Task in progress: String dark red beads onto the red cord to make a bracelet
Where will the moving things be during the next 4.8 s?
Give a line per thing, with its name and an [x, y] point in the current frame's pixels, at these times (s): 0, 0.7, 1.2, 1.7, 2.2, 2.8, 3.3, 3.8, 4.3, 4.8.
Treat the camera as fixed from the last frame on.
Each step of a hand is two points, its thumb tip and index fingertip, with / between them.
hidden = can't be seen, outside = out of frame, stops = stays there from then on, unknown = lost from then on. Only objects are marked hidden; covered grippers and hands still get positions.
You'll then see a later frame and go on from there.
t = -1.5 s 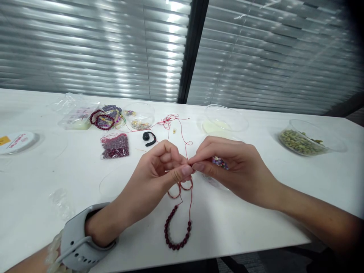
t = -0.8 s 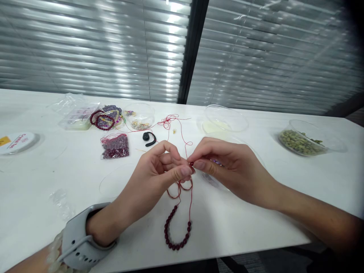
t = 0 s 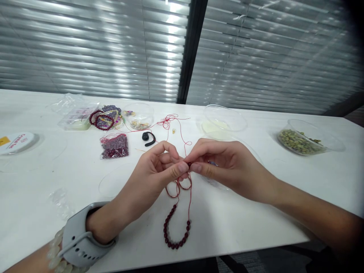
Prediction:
red cord strung with dark red beads: [167, 221] [167, 220] [167, 220] [166, 221] [167, 221] [167, 224] [181, 211] [182, 211] [177, 209] [178, 206]
left hand: [190, 164]/[177, 164] [191, 161]/[178, 163] [193, 166]/[186, 166] [195, 167]/[188, 168] [197, 171]/[199, 179] [197, 178]/[196, 191] [198, 176]/[192, 182] [200, 180]/[193, 181] [200, 177]/[199, 177] [194, 164]/[190, 172]
right hand: [191, 167]/[184, 167] [191, 172]/[187, 169] [189, 177]/[194, 180] [196, 178]/[197, 187] [198, 173]/[200, 175] [197, 185]/[202, 187] [217, 143]/[223, 146] [223, 141]/[232, 145] [206, 159]/[212, 160] [225, 157]/[224, 162]

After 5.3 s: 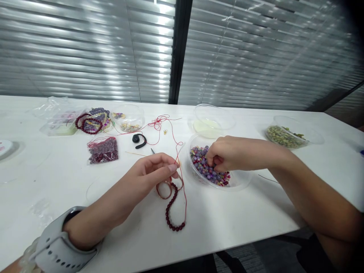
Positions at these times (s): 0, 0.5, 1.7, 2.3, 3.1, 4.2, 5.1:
red cord strung with dark red beads: [168, 207] [167, 209] [168, 209] [168, 209] [169, 210] [177, 207] [178, 208]
dark red bead: hidden [197, 136] [183, 156] [182, 160] [179, 168] hidden hidden
left hand: [183, 166]/[179, 172] [173, 163]/[172, 174] [174, 160]/[169, 175] [175, 161]/[171, 176] [179, 166]/[174, 180] [180, 166]/[179, 173] [172, 162]/[171, 177]
right hand: [222, 165]/[219, 173] [201, 144]/[199, 142] [182, 163]/[182, 157] [183, 168]/[181, 161] [180, 173]/[177, 171] [206, 152]/[206, 156] [189, 159]/[189, 157]

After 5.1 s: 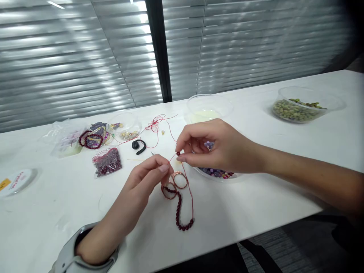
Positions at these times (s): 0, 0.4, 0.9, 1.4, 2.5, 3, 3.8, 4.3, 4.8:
left hand: [168, 164]/[168, 179] [164, 166]/[165, 181] [167, 165]/[166, 181] [168, 165]/[165, 181] [177, 169]/[178, 183] [183, 181]/[180, 191] [176, 170]/[176, 188] [174, 166]/[174, 185] [177, 169]/[177, 187]
right hand: [182, 159]/[182, 156] [181, 160]/[182, 157] [182, 159]/[183, 158] [183, 156]/[184, 158] [185, 164]/[190, 172] [186, 170]/[187, 175] [188, 160]/[193, 173] [187, 160]/[190, 172] [190, 162]/[191, 175]

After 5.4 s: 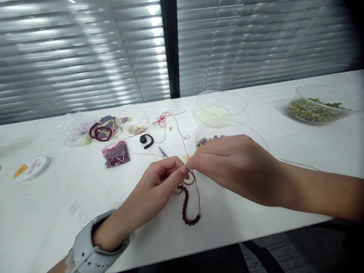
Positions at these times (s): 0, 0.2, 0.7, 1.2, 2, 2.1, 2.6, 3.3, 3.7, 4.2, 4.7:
left hand: [190, 166]/[187, 183] [185, 161]/[185, 165] [187, 167]/[190, 166] [180, 156]/[181, 160] [177, 154]/[180, 163] [174, 153]/[178, 166] [177, 162]/[180, 180] [177, 166]/[182, 185] [180, 167]/[184, 187] [175, 165]/[172, 183] [176, 165]/[173, 183]
right hand: [201, 163]/[200, 173] [202, 162]/[202, 172] [201, 155]/[195, 166] [214, 133]/[214, 138] [224, 142]/[230, 150] [219, 140]/[224, 146] [194, 153]/[195, 160] [194, 154]/[194, 160] [195, 157]/[197, 157] [195, 156]/[202, 155] [195, 155]/[201, 154]

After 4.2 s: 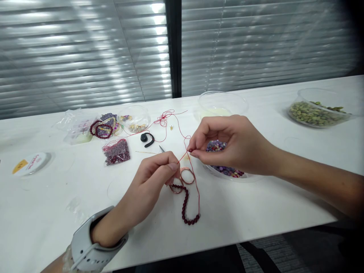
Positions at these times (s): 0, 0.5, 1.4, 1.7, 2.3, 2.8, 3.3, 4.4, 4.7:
dark red bead: [191, 150] [190, 150] [190, 160] [192, 160] [194, 162] [194, 166] [193, 168] hidden hidden
left hand: [176, 163]/[173, 181] [177, 164]/[174, 182] [181, 165]/[178, 183] [183, 170]/[179, 186] [183, 171]/[181, 188] [187, 171]/[185, 188] [189, 170]/[192, 185] [187, 161]/[188, 169] [186, 161]/[186, 169]
right hand: [197, 155]/[204, 154] [196, 154]/[203, 153] [196, 160]/[197, 163] [199, 160]/[198, 162] [201, 159]/[196, 165] [202, 163]/[198, 169] [203, 166]/[197, 174] [209, 141]/[204, 144] unknown

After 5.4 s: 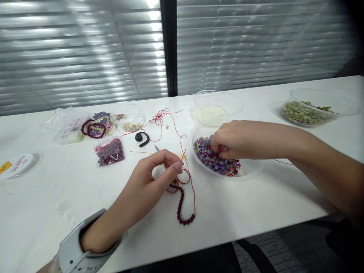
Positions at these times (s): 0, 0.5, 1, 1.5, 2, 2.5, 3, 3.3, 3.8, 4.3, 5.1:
dark red bead: hidden hidden [189, 150] [188, 149] [187, 152] [187, 152] [187, 160] hidden hidden hidden hidden
left hand: [182, 163]/[182, 172] [183, 163]/[182, 172] [179, 162]/[180, 172] [182, 168]/[183, 178] [184, 165]/[183, 177] [183, 165]/[182, 178] [183, 165]/[182, 179] [183, 167]/[182, 179] [183, 168]/[182, 180] [187, 172]/[184, 186] [187, 171]/[184, 185]
right hand: [231, 149]/[234, 156] [228, 148]/[229, 154] [196, 152]/[194, 155] [195, 149]/[193, 154] [194, 150]/[191, 156] [194, 150]/[192, 157] [192, 157]/[191, 162] [194, 156]/[198, 164] [195, 158]/[201, 166] [197, 161]/[203, 171] [197, 163]/[203, 171]

